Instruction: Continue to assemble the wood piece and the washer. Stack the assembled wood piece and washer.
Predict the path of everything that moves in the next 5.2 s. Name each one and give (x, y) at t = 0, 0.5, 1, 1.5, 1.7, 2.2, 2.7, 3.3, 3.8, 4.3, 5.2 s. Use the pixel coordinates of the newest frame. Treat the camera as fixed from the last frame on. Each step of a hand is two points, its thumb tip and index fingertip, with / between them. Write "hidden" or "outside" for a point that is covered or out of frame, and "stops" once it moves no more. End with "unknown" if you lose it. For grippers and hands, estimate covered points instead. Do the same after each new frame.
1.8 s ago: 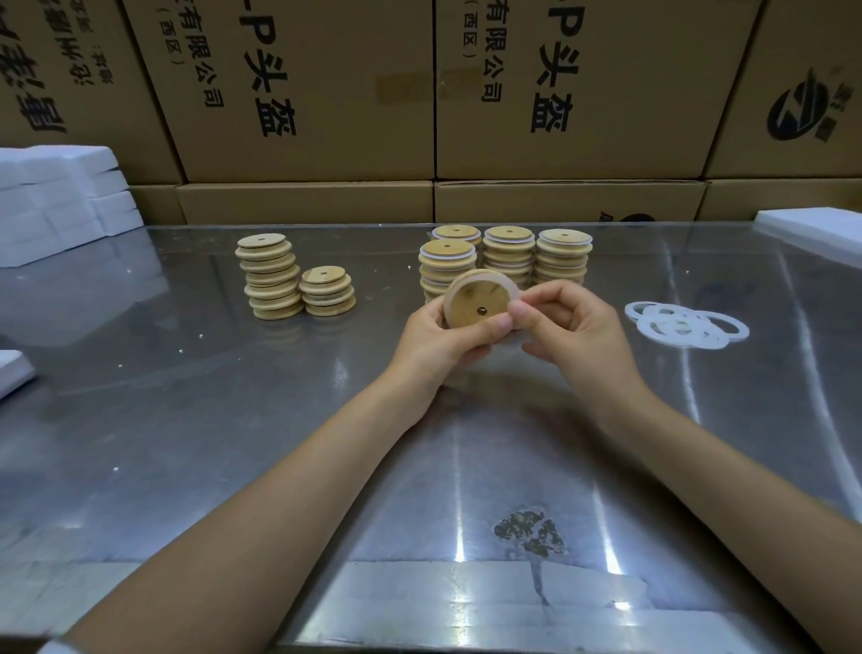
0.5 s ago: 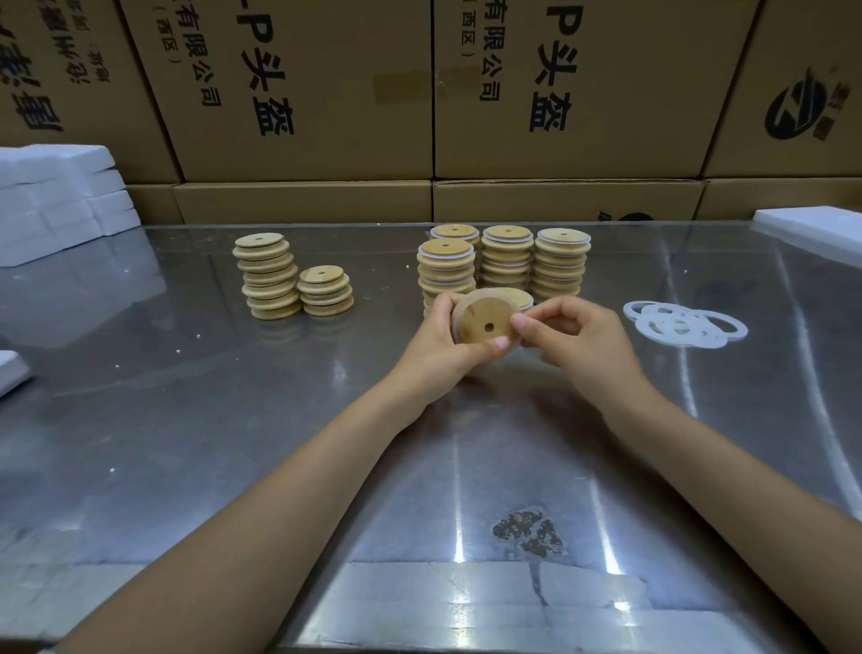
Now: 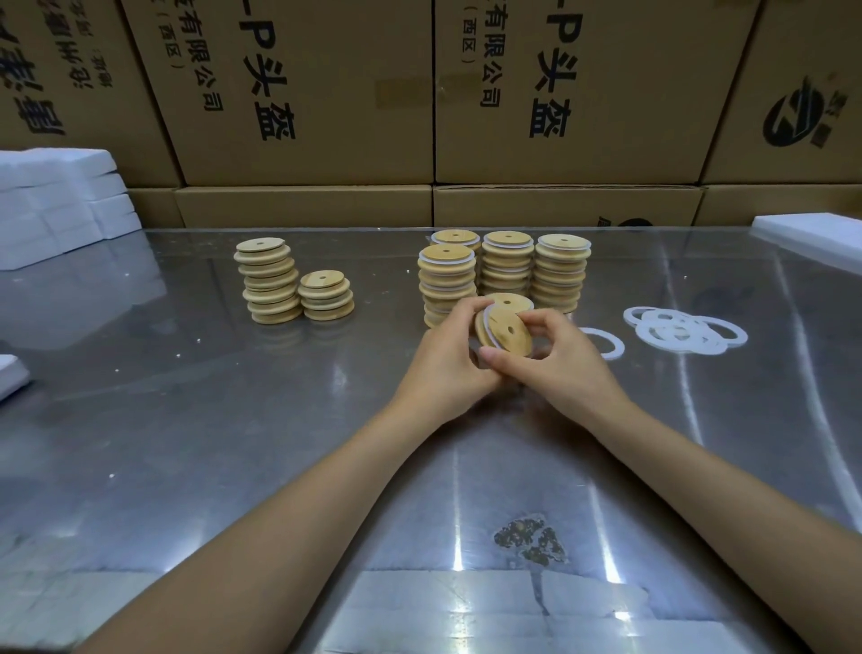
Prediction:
wooden disc with white washer: (504, 332) (525, 287) (506, 296) stops
round wooden disc: (323, 282) (323, 282) (323, 282) (323, 282) (323, 282) (348, 291) (442, 337) (517, 356) (510, 356) (517, 339) (516, 335)
white ring washer: (601, 344) (601, 344) (601, 344) (601, 344) (601, 344) (563, 335) (557, 320) (550, 326) (521, 350) (531, 333) (528, 327)
left hand: (510, 364)/(499, 295) (505, 368)/(506, 363) (504, 368)/(507, 366) (408, 320)/(398, 294) (371, 319)/(341, 267) (334, 300)/(336, 295) (411, 354)/(416, 339) (550, 377)/(530, 327) (529, 389)/(512, 312) (514, 349)/(495, 315) (498, 334)/(485, 329)
right hand: (478, 351)/(511, 315) (501, 301)/(542, 267) (499, 303)/(517, 278) (537, 319)/(558, 301) (561, 341)/(587, 332) (569, 324)/(553, 317) (549, 291)/(544, 278) (541, 307)/(535, 295) (499, 336)/(501, 328) (504, 333)/(520, 314) (513, 318)/(525, 312)

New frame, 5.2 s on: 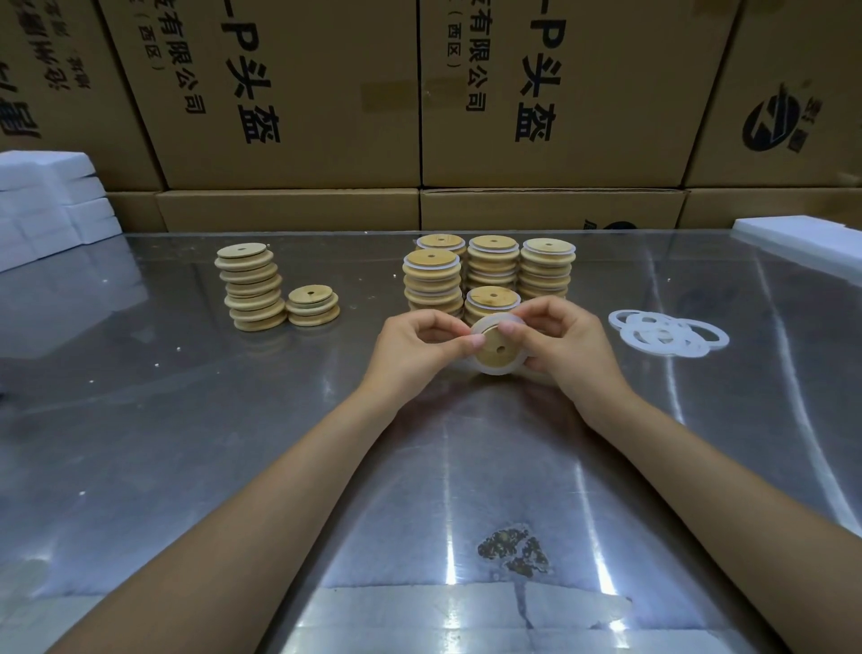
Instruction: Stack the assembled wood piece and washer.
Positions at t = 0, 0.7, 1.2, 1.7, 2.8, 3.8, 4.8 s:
round wooden disc: (497, 344) (498, 344) (494, 343) (495, 344) (491, 343) (488, 339) (473, 326)
white ring washer: (497, 345) (500, 344) (495, 343) (497, 343) (494, 344) (490, 340) (473, 323)
left hand: (483, 340)/(470, 335) (478, 334)/(473, 336) (478, 332)/(474, 333) (474, 333)/(471, 335) (471, 329)/(468, 334) (475, 351)/(470, 328) (497, 346)/(486, 318)
right hand: (498, 324)/(510, 318) (511, 317)/(514, 325) (508, 316)/(515, 324) (512, 317)/(513, 325) (511, 316)/(521, 324) (506, 312)/(510, 319) (486, 304)/(494, 303)

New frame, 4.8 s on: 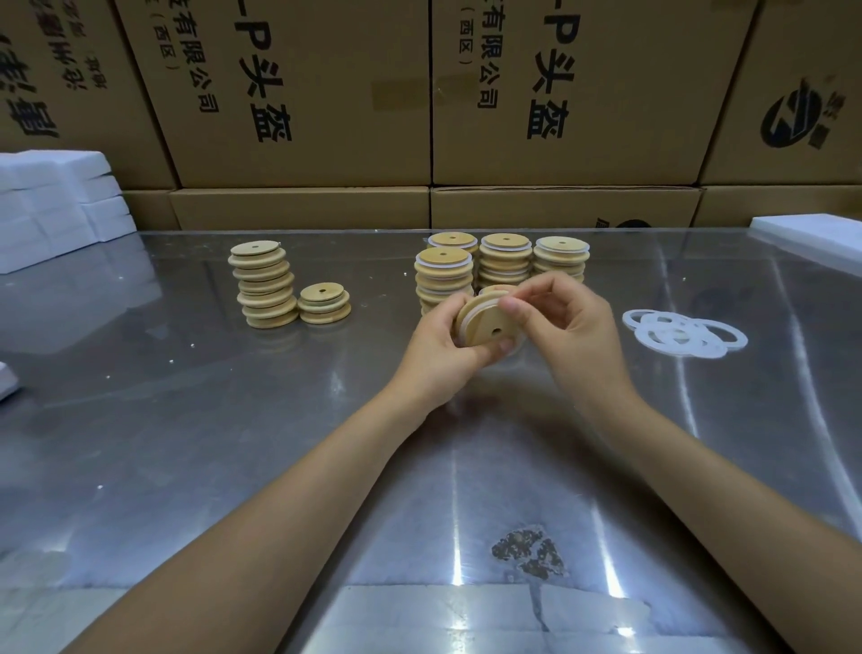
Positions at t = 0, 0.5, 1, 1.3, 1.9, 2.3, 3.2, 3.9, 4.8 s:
round wooden disc: (489, 324) (490, 330) (491, 340) (491, 333) (485, 321) (475, 318) (495, 317) (520, 274) (504, 287)
white ring washer: (486, 321) (487, 327) (490, 336) (489, 330) (484, 318) (476, 316) (491, 317) (520, 277) (504, 290)
left hand: (510, 344)/(499, 317) (519, 346)/(488, 329) (524, 356)/(493, 338) (522, 350)/(482, 336) (515, 334)/(477, 323) (511, 327)/(471, 316) (498, 360)/(485, 276) (489, 358)/(498, 349) (471, 346)/(480, 341)
right hand: (500, 302)/(508, 301) (505, 305)/(508, 313) (496, 316)/(506, 321) (500, 304)/(510, 313) (512, 302)/(517, 307) (503, 308)/(507, 318) (467, 343)/(502, 307) (496, 289)/(540, 247) (496, 298)/(523, 268)

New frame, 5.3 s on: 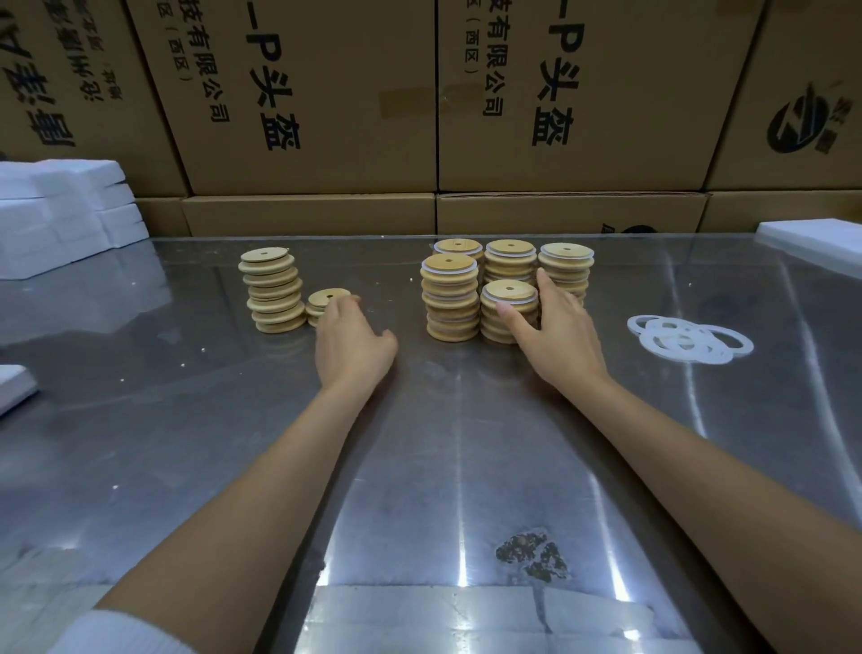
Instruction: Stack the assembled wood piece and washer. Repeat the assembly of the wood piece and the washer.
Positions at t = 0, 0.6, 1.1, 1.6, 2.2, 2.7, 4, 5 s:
round wooden disc: (327, 298) (352, 308) (348, 318) (515, 376) (525, 383) (529, 394) (521, 355) (514, 353)
white ring washer: hidden hidden hidden hidden (553, 330) (534, 358) (520, 375) (514, 354)
left hand: (382, 327)/(356, 298) (375, 321)/(349, 302) (371, 326)/(340, 291) (539, 400)/(523, 344) (551, 388)/(522, 327) (538, 380)/(532, 339) (519, 364)/(522, 328) (499, 329)/(497, 332)
right hand: (502, 299)/(542, 266) (585, 346)/(622, 341) (648, 347)/(646, 334) (622, 344)/(621, 346) (553, 312)/(542, 289) (529, 326)/(516, 314) (516, 353)/(533, 325) (530, 328)/(530, 334)

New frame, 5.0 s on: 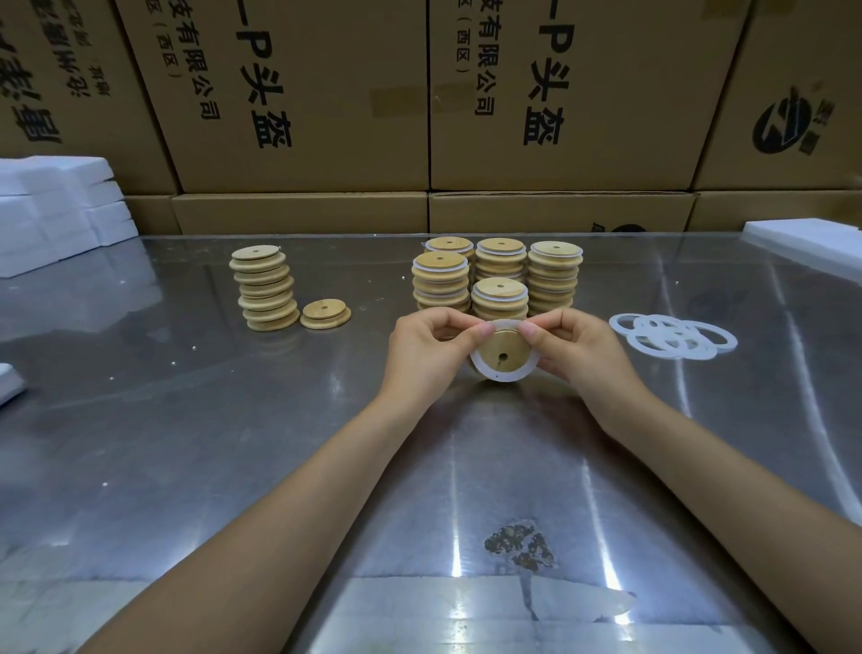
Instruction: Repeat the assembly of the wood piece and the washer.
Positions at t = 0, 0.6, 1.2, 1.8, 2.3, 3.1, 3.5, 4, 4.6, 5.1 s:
round wooden disc: (504, 349) (500, 353) (496, 350) (499, 331) (504, 322) (499, 326) (496, 319) (487, 335) stops
white ring washer: (504, 351) (501, 355) (496, 354) (502, 334) (504, 323) (499, 330) (498, 321) (487, 334) stops
left hand: (489, 325)/(487, 328) (486, 335)/(480, 338) (490, 365)/(487, 335) (502, 348)/(494, 336) (490, 309)/(478, 312) (502, 342)/(487, 330) (500, 336)/(490, 319) (514, 348)/(478, 337) (517, 345)/(486, 332) (514, 339)/(493, 327)
right hand: (519, 325)/(519, 330) (518, 331)/(514, 335) (508, 335)/(519, 338) (521, 307)/(528, 313) (528, 305)/(528, 309) (522, 308)/(533, 314) (528, 304)/(530, 308) (502, 319)/(512, 322) (502, 320)/(511, 324) (504, 312)/(514, 314)

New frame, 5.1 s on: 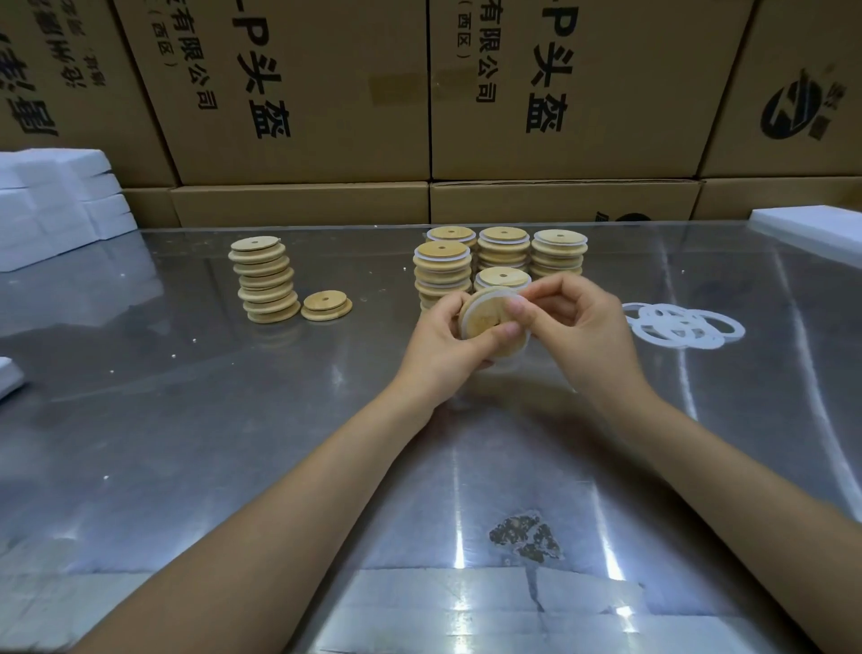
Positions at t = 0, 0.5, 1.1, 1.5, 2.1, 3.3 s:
round wooden disc: (494, 322) (498, 325) (480, 311) (476, 308) (479, 306) (518, 273)
white ring washer: (492, 320) (498, 323) (480, 311) (476, 311) (479, 307) (518, 275)
left hand: (518, 329)/(497, 317) (521, 336)/(495, 323) (504, 325)/(480, 311) (505, 326)/(466, 316) (509, 324)/(468, 317) (456, 284)/(476, 284)
right hand: (507, 301)/(518, 303) (522, 293)/(533, 303) (516, 301)/(514, 304) (510, 306)/(504, 298) (508, 302)/(520, 291) (502, 287)/(530, 258)

